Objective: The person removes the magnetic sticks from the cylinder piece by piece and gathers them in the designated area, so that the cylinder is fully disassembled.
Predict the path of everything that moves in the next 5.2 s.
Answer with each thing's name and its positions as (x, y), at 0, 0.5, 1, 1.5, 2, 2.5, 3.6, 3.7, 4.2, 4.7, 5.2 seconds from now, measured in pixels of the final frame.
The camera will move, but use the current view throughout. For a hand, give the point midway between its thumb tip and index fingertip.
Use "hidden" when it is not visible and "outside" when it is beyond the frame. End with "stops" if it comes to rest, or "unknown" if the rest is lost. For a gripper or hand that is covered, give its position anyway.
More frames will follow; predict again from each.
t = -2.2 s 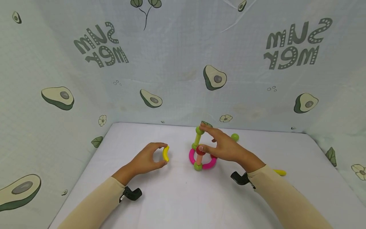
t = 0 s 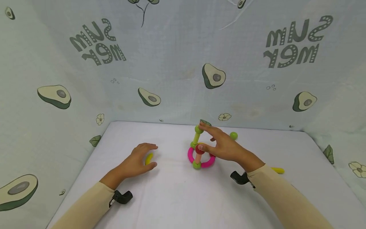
red magnetic ball: (200, 149) (200, 149) (200, 149) (200, 150) (200, 151) (200, 149) (215, 139) (217, 137) (223, 133) (226, 130) (233, 128)
left hand: (163, 157) (189, 162) (199, 160) (206, 162) stops
right hand: (205, 138) (205, 137) (206, 140) (205, 153) (205, 154) (206, 153) (221, 141) (223, 140) (230, 135) (234, 131) (241, 129)

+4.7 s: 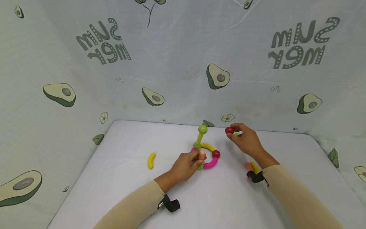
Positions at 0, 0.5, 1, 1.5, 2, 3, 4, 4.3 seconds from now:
red magnetic ball: (229, 130) (237, 129) (244, 130) (247, 134) (246, 137) (244, 139) hidden hidden
left hand: (212, 161) (211, 161) (212, 161) (212, 161) (211, 161) (211, 161) (199, 145) (200, 142)
right hand: (238, 132) (245, 130) (252, 130) (255, 134) (254, 138) (254, 138) (238, 130) (230, 130)

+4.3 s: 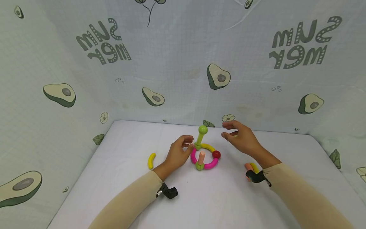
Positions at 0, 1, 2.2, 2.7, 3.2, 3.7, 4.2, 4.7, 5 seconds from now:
green magnetic ball: (203, 130) (201, 130) (205, 125) (218, 126) (229, 129) (237, 132) (247, 134) (255, 135) (257, 138)
right hand: (230, 130) (209, 131) (212, 127) (225, 128) (236, 130) (246, 133) (256, 134) (264, 136) (266, 140)

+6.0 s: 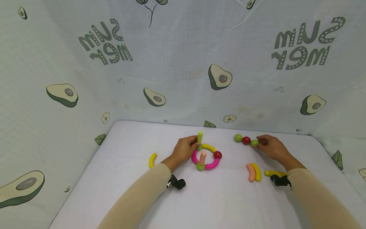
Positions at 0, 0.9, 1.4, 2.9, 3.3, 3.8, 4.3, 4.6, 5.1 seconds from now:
peach straight magnetic stick: (202, 158) (202, 158) (202, 158) (202, 160) (204, 159) (205, 157) (215, 148) (222, 149) (227, 151)
left hand: (207, 142) (203, 141) (203, 152) (208, 169) stops
right hand: (265, 144) (252, 139) (235, 149) (208, 160) (210, 158) (213, 154) (225, 144) (234, 148) (244, 155)

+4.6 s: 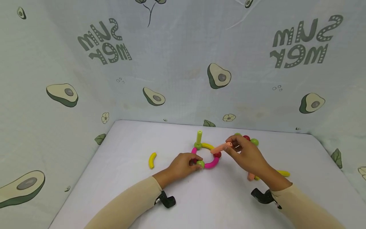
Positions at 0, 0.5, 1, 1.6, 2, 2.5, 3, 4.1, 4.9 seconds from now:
peach straight magnetic stick: (221, 148) (226, 150) (231, 151) (242, 151) (247, 152) (257, 155) (264, 158) (274, 165) (274, 167)
right hand: (232, 146) (243, 153) (247, 155) (257, 155) (262, 155) (272, 158) (279, 161) (291, 165) (291, 165)

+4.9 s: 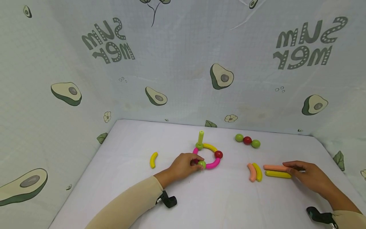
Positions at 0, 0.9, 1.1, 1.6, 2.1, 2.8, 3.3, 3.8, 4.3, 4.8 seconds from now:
lime green straight magnetic stick: (201, 137) (201, 137) (201, 137) (201, 137) (201, 137) (201, 137) (201, 137) (200, 137) (201, 137) (203, 130)
left hand: (211, 166) (211, 166) (209, 163) (203, 150) (206, 146) stops
right hand: (293, 167) (294, 163) (293, 163) (280, 153) (255, 147) (224, 139) (214, 136) (208, 136) (207, 137) (212, 129)

